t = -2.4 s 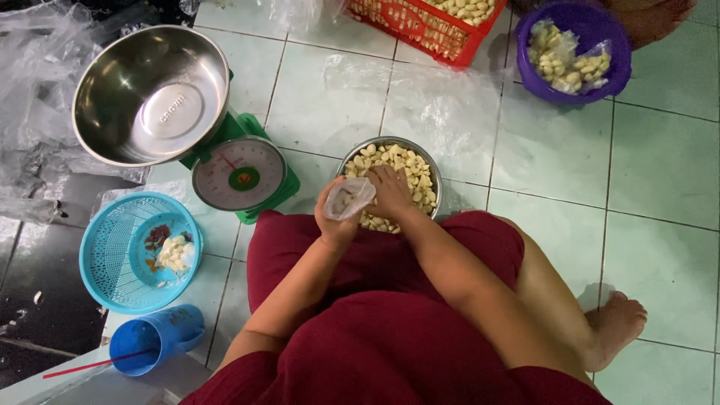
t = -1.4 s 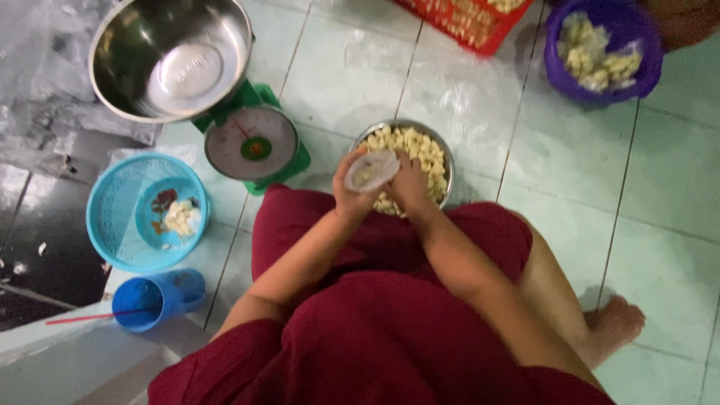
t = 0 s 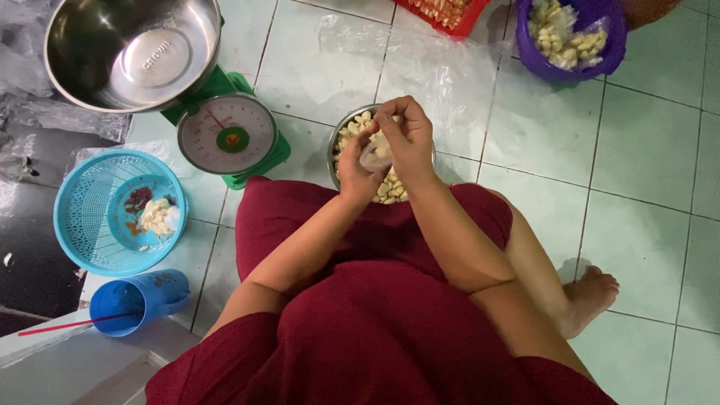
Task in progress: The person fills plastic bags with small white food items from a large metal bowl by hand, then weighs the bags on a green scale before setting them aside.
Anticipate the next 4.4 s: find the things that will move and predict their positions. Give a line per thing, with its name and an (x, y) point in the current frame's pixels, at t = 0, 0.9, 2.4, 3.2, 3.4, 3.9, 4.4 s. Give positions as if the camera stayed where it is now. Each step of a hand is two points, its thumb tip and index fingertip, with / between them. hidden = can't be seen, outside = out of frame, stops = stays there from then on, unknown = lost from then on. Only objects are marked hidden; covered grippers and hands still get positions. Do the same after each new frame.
small clear plastic bag: (377, 154) (364, 165) (366, 163) (366, 155) (368, 155) (365, 154) (378, 157)
left hand: (392, 158)/(371, 127) (375, 159)/(358, 137) (349, 153)/(363, 150) (349, 153)/(361, 137) (350, 153)/(362, 137) (349, 157)/(357, 135) (367, 157)/(373, 135)
right hand: (380, 113)/(383, 118) (385, 175)/(381, 168) (368, 184)/(384, 162) (369, 184)/(383, 162) (370, 183)/(382, 165) (371, 167)/(376, 158) (404, 122)/(408, 116)

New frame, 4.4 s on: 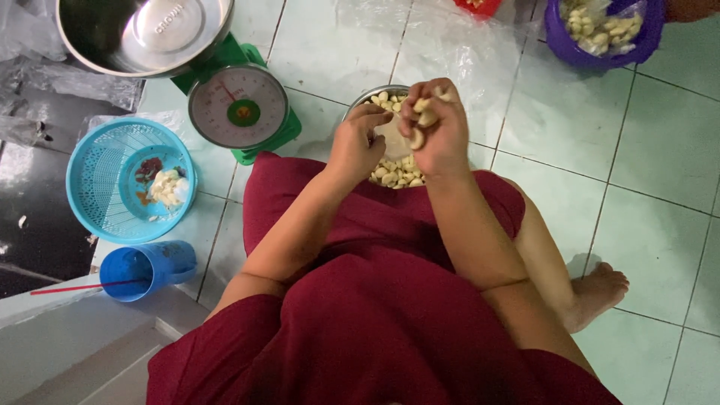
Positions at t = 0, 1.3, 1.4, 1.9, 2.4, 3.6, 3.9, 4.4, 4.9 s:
small clear plastic bag: (393, 139) (367, 124) (368, 120) (371, 122) (369, 122) (373, 131) (376, 133) (378, 138) (396, 142)
left hand: (381, 138)/(389, 116) (347, 124)/(357, 99) (346, 121)/(356, 95) (351, 122)/(360, 96) (348, 126)/(356, 93) (351, 135)/(363, 105) (354, 138)/(366, 108) (358, 140)/(369, 113) (386, 144)/(395, 120)
right hand: (423, 102)/(428, 96) (379, 164)/(394, 123) (370, 179)/(375, 132) (367, 162)/(375, 150) (370, 164)/(375, 151) (373, 164)/(386, 153) (374, 168)/(386, 156) (405, 134)/(408, 131) (413, 99)/(421, 94)

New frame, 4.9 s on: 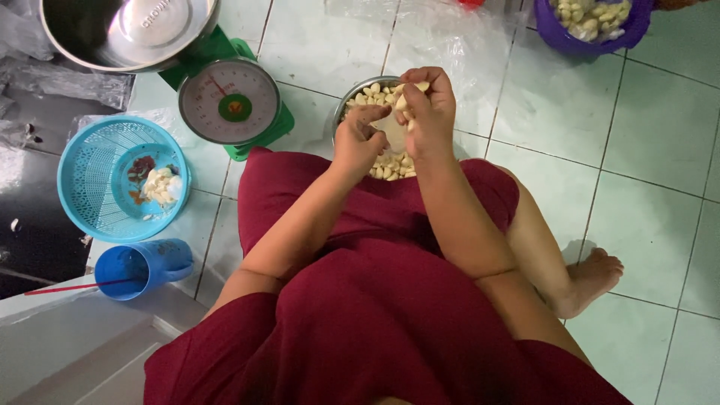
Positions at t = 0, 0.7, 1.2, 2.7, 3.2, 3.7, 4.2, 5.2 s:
small clear plastic bag: (390, 133) (382, 136) (379, 128) (355, 121) (360, 122) (360, 125) (363, 127) (387, 127)
handful of peeled garlic cloves: (406, 102) (393, 117) hidden hidden hidden hidden hidden hidden
left hand: (380, 135)/(388, 110) (371, 132)/(385, 108) (365, 125)/(374, 100) (337, 122)/(342, 94) (342, 123)/(349, 97) (339, 127)/(347, 100) (346, 125)/(351, 99) (373, 118)/(386, 98)
right hand: (406, 88)/(413, 82) (421, 95)/(405, 89) (387, 114)/(394, 91) (373, 151)/(393, 130) (374, 160)/(393, 131) (383, 152)/(393, 134) (390, 144)/(398, 132) (447, 72)/(432, 62)

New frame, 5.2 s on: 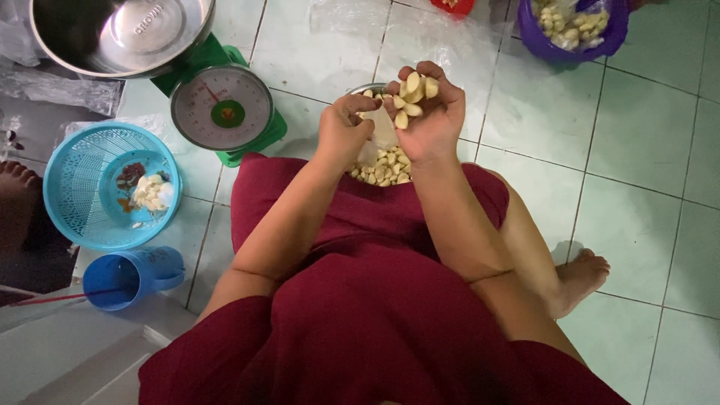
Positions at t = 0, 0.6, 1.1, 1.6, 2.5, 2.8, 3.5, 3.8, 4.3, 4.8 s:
small clear plastic bag: (378, 133) (381, 132) (378, 135) (367, 130) (359, 125) (362, 125) (365, 132) (366, 132) (365, 135) (371, 129)
handful of peeled garlic cloves: (413, 96) (406, 107) (383, 119) hidden hidden hidden hidden hidden hidden hidden
left hand: (364, 125)/(376, 105) (367, 130)/(380, 110) (365, 128)/(376, 110) (355, 127)/(368, 102) (340, 119)/(353, 96) (343, 122)/(353, 98) (342, 129)/(356, 112) (342, 131)/(357, 115) (343, 132)/(357, 115) (361, 123)/(363, 108)
right hand: (435, 80)/(421, 71) (416, 92)/(407, 90) (410, 95)/(400, 88) (383, 107)/(382, 100) (386, 129)/(393, 117) (372, 186)/(389, 139) (380, 180)/(390, 147) (381, 174)/(390, 148) (379, 171)/(386, 150) (381, 161)/(390, 146)

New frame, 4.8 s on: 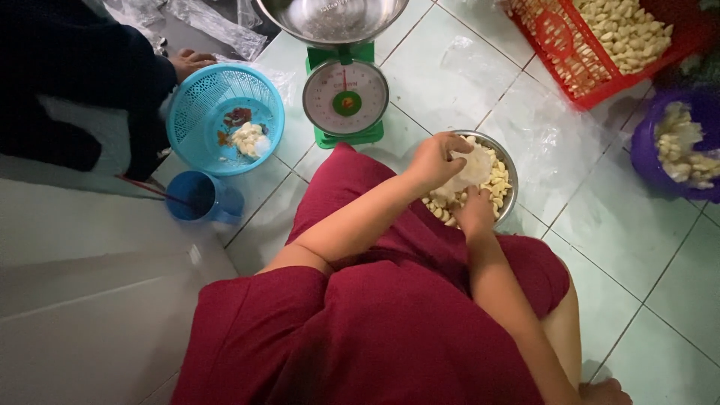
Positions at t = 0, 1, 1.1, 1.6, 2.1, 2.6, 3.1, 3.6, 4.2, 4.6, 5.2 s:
small clear plastic bag: (469, 170) (465, 173) (466, 170) (472, 179) (469, 178) (465, 177) (463, 176) (464, 154) (468, 156) (468, 158) (483, 175)
handful of peeled garlic cloves: hidden (499, 194) (512, 188) (510, 168) (504, 163) hidden hidden hidden hidden hidden hidden
left hand: (463, 161)/(471, 149) (454, 163)/(468, 151) (455, 165)/(475, 151) (462, 171)/(479, 157) (461, 173)/(483, 157) (457, 166)/(470, 152) (457, 162)/(470, 149) (449, 149)/(464, 126) (455, 149)/(471, 128) (456, 151)/(472, 132) (471, 167)/(490, 150)
right hand: (453, 202)/(466, 192) (507, 183)/(506, 181) (521, 178)/(521, 172) (520, 156)/(521, 145) (526, 150)/(528, 144) (511, 155)/(484, 144) (535, 156)/(503, 140) (439, 194)/(469, 162) (436, 199)/(452, 179) (443, 201)/(455, 187) (547, 165)/(555, 159)

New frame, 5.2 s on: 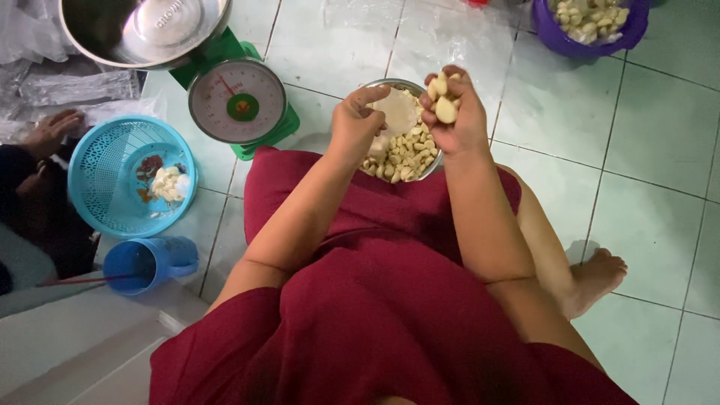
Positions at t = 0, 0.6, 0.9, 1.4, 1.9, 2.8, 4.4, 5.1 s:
small clear plastic bag: (391, 118) (396, 126) (394, 126) (393, 129) (393, 134) (388, 128) (399, 6) (365, 13)
handful of peeled garlic cloves: (442, 98) (429, 86) (425, 86) hidden hidden hidden hidden hidden
left hand: (377, 116)/(387, 91) (381, 125)/(392, 102) (381, 125)/(391, 101) (381, 125)/(390, 98) (394, 128)/(389, 113) (334, 101)/(331, 90) (230, 96)/(178, 68) (301, 157)/(258, 128)
right hand: (444, 82)/(448, 73) (423, 76)/(431, 70) (418, 81)/(419, 82) (390, 118)/(403, 96) (411, 108)/(409, 101) (402, 112)/(402, 113) outside outside

